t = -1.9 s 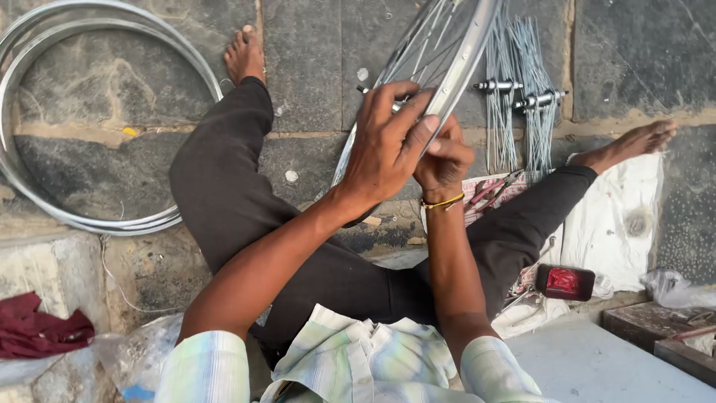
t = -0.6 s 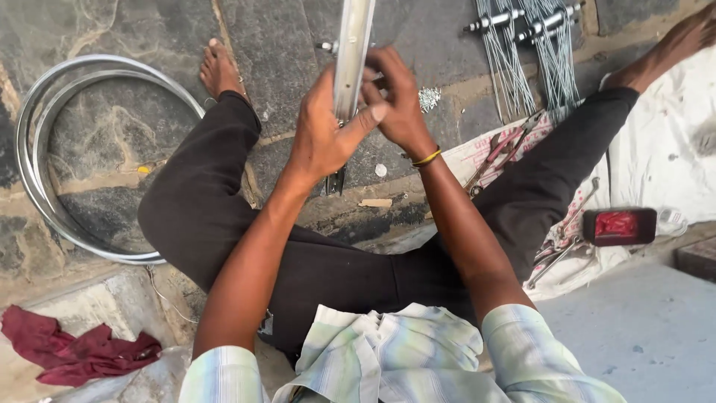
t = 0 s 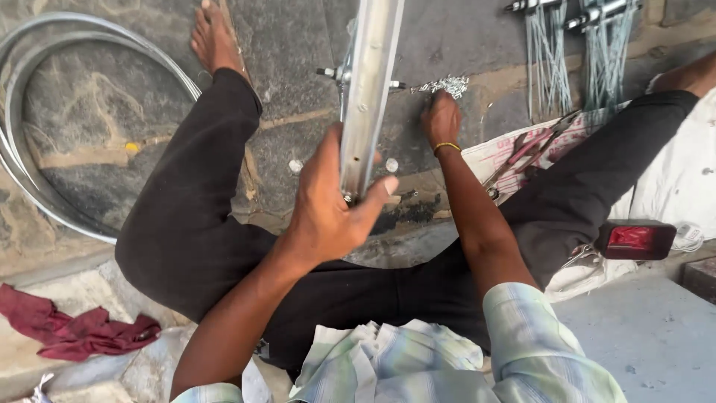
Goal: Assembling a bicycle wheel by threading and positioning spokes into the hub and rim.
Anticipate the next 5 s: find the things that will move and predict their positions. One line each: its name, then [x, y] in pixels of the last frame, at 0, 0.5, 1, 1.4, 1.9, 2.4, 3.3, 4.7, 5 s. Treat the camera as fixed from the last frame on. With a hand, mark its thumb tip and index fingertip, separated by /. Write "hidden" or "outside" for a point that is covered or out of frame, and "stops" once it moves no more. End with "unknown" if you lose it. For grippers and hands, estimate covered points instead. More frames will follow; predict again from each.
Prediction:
spoked bicycle wheel: [364, 78] [382, 112] [383, 153] [401, 138] [406, 99] [397, 131] [407, 83] [156, 5] [156, 5]
bare silver wheel rim: [95, 125] [95, 125] [95, 125] [95, 125] [95, 125] [95, 125] [95, 125] [95, 125] [105, 139]
left hand: [390, 180]/[362, 128] [424, 209]/[396, 164] [432, 232]/[409, 198] [416, 201]/[405, 160] [412, 193]/[404, 143] [406, 170]/[402, 133] [395, 166]/[393, 145] [244, 199]/[232, 188] [187, 149]/[148, 137]
right hand: [428, 100]/[436, 99] [485, 99]/[477, 93] [399, 224]/[400, 203] [472, 176]/[469, 167] [435, 172]/[419, 149] [436, 161]/[418, 130] [407, 153]/[402, 137] [475, 160]/[471, 158] [491, 172]/[487, 167]

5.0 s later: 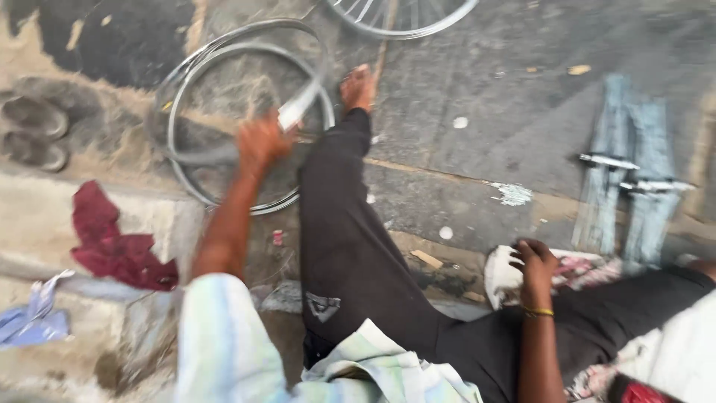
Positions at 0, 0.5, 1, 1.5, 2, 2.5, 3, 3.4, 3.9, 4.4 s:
bare silver wheel rim: [241, 95] [419, 118] [443, 126] [415, 110] [400, 131] [401, 123] [396, 128] [395, 130] [407, 136] [397, 133]
steel hub with loose spokes: [609, 161] [609, 161] [609, 161] [609, 161] [609, 161] [609, 161] [609, 161] [609, 161] [607, 132] [623, 132]
left hand: [296, 127]/[272, 107] [468, 129]/[443, 109] [505, 87]/[465, 41] [474, 70]/[426, 38] [394, 154]/[405, 166] [347, 197]/[355, 207] [339, 198]/[344, 206] [324, 183]/[331, 195] [331, 192]/[333, 197] [335, 197]/[337, 202]
right hand: [521, 243]/[518, 239] [436, 160]/[452, 155] [431, 263]/[447, 244] [490, 255]/[498, 251] [487, 259]/[489, 257] [554, 230]/[595, 226] [547, 224]/[574, 217] [555, 226]/[595, 212] [550, 223]/[577, 212] [563, 223]/[570, 220]

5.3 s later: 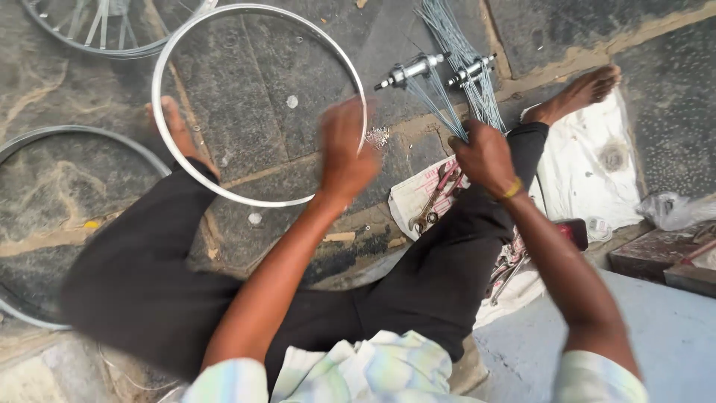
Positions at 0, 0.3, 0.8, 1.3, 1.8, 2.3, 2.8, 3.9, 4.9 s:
steel hub with loose spokes: [412, 71] [380, 127] [387, 156] [345, 204] [357, 215] [359, 218] [350, 224] [349, 237] [359, 182]
left hand: [366, 141]/[370, 102] [446, 135]/[459, 132] [424, 104]/[399, 110] [285, 31]/[304, 41] [268, 31]/[319, 45] [331, 82]/[335, 64] [334, 64]/[338, 67] [265, 2]/outside [358, 110]/[373, 130]
right hand: [453, 137]/[465, 130] [479, 189]/[488, 189] [436, 173]/[447, 140] [359, 149]/[368, 161] [362, 143]/[367, 158] [352, 161]/[362, 169] [350, 165]/[353, 173] [350, 182]/[351, 190] [380, 120]/[371, 99]

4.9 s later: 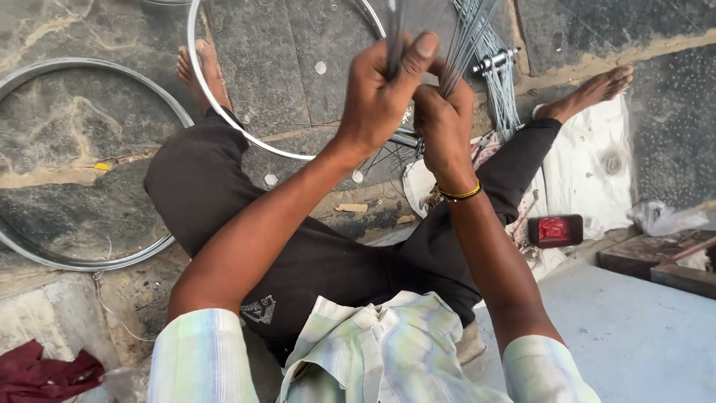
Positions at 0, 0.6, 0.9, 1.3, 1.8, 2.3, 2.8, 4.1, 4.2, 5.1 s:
steel hub with loose spokes: [401, 137] [383, 135] [376, 125] [381, 120] [392, 110] [343, 95] [333, 72] [368, 121] [369, 123] [374, 112]
left hand: [426, 51]/[425, 84] [418, 10]/[420, 46] [400, 9]/[380, 50] [384, 30]/[368, 67] [299, 81]/[294, 106] [264, 82]/[256, 107] outside/[283, 36] [368, 8]/[355, 64] [354, 6]/[349, 62] [351, 12]/[358, 55]
right hand: [422, 86]/[415, 65] [422, 50]/[438, 25] [402, 124]/[415, 117] [374, 154]/[412, 151] [387, 128]/[419, 113] [389, 138]/[398, 120] [432, 131]/[442, 122] [454, 46]/[429, 21] [474, 91]/[451, 49] [406, 118]/[395, 107]

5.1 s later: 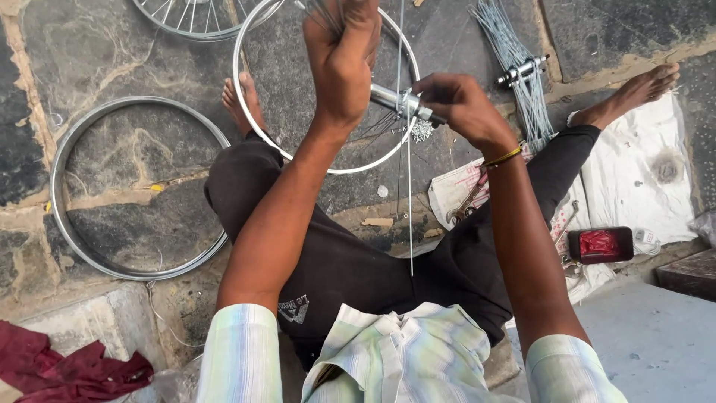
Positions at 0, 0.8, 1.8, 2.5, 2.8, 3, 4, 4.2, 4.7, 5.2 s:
bare silver wheel rim: [327, 78] [327, 78] [327, 78] [327, 78] [327, 78] [327, 78] [287, 64] [283, 73] [262, 8] [269, 66]
steel hub with loose spokes: [392, 100] [401, 105] [391, 124] [367, 145] [373, 140] [376, 130] [404, 108] [438, 123] [437, 119] [416, 132]
left hand: [353, 3]/[368, 44] [390, 19]/[389, 66] [397, 13]/[382, 54] [387, 34]/[376, 36] [373, 46]/[366, 42] [352, 41]/[355, 50] [228, 111]/[214, 105] [230, 131]/[228, 145] [245, 69]/[233, 70] [320, 128]/[284, 113]
right hand: [428, 107]/[417, 98] [417, 60]/[416, 62] [454, 46]/[420, 96] [413, 71]/[400, 111] [428, 69]/[410, 107] [431, 69]/[410, 107] [460, 77]/[438, 107] [508, 90]/[474, 114] [506, 82]/[473, 108] [472, 79]/[449, 110]

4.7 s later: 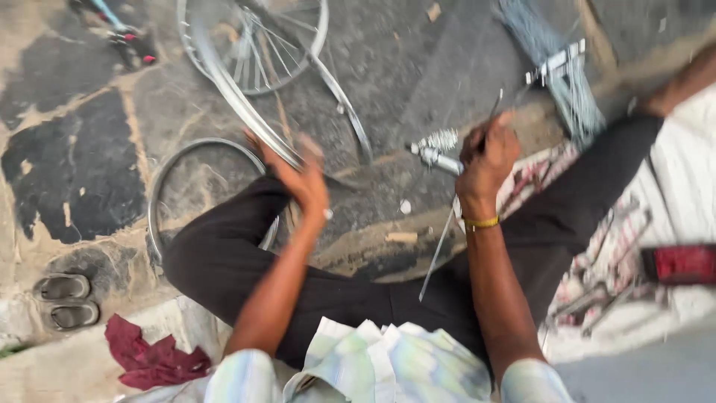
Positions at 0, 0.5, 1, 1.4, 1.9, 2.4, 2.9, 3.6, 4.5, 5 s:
bare silver wheel rim: [280, 90] [293, 135] [326, 109] [328, 134] [346, 139] [355, 137] [351, 138] [369, 159] [362, 135] [372, 137]
steel hub with loose spokes: [443, 161] [426, 175] [433, 188] [415, 187] [403, 191] [399, 183] [402, 187] [385, 172] [379, 120] [363, 130]
left hand: [271, 142]/[264, 143] [338, 180]/[307, 170] [349, 145]/[333, 146] [358, 148]/[334, 133] [371, 157]/[354, 140] [382, 174]/[369, 160] [376, 173]/[364, 158] [375, 167]/[392, 157] [371, 140]/[382, 149] [377, 151]/[389, 138]
right hand: [509, 118]/[482, 145] [475, 118]/[459, 149] [466, 131]/[458, 163] [407, 134]/[419, 164] [389, 143]/[397, 172] [381, 146]/[381, 171] [383, 151]/[389, 178] [424, 118]/[407, 135] [453, 152]/[453, 142] [459, 149]/[461, 142]

